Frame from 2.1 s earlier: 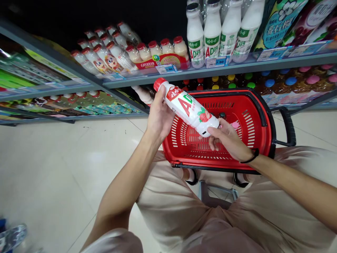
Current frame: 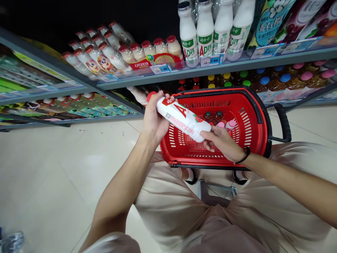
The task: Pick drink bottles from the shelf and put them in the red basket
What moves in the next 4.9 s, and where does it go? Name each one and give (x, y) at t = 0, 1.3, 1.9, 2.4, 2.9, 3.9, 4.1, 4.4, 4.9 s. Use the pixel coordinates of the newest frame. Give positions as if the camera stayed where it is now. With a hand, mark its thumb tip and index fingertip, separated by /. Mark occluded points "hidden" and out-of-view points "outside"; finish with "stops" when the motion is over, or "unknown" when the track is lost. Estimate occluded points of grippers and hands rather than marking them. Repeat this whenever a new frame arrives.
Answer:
white AD milk bottle with red cap: (180, 117) (189, 120) (199, 131) (200, 126) (201, 128) (203, 133) (203, 133) (203, 133) hidden
left hand: (163, 91)/(163, 95) (183, 95)/(177, 107) (202, 128)/(191, 122) (204, 127)/(194, 122) unknown

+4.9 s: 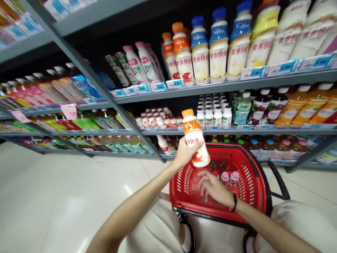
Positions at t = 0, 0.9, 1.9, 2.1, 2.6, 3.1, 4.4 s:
orange and white drink bottle with orange cap: (195, 138) (200, 159) (209, 162) (210, 164) (212, 167) (212, 168) (209, 162)
left hand: (205, 142)/(197, 140) (210, 161)/(203, 155) (208, 161)/(207, 152) (209, 163)/(207, 154) (212, 168)/(208, 157) (211, 170)/(208, 157) (209, 160)/(207, 151)
right hand: (202, 181)/(198, 177) (207, 164)/(201, 166) (214, 162)/(208, 169) (215, 164)/(208, 170) (217, 166)/(207, 168) (216, 165)/(207, 168) (214, 166)/(205, 165)

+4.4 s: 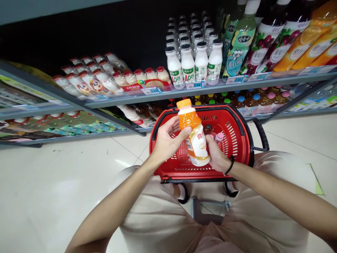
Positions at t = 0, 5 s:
left hand: (194, 133)/(189, 119) (183, 127)/(182, 129)

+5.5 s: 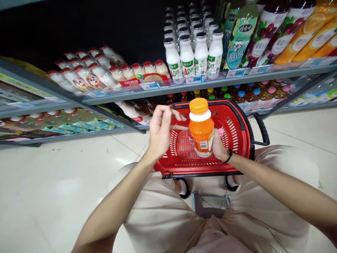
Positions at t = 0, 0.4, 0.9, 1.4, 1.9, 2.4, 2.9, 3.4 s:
orange and white drink bottle with orange cap: (202, 129) (201, 133) (201, 142) (192, 138) (194, 141) (195, 149) (188, 144) (195, 151)
left hand: (170, 109)/(170, 114) (142, 123)/(136, 127) (171, 121)/(172, 122) (196, 132)/(190, 116) (197, 133)/(183, 123) (199, 143)/(183, 129) (196, 133)/(179, 124) (199, 148)/(191, 130)

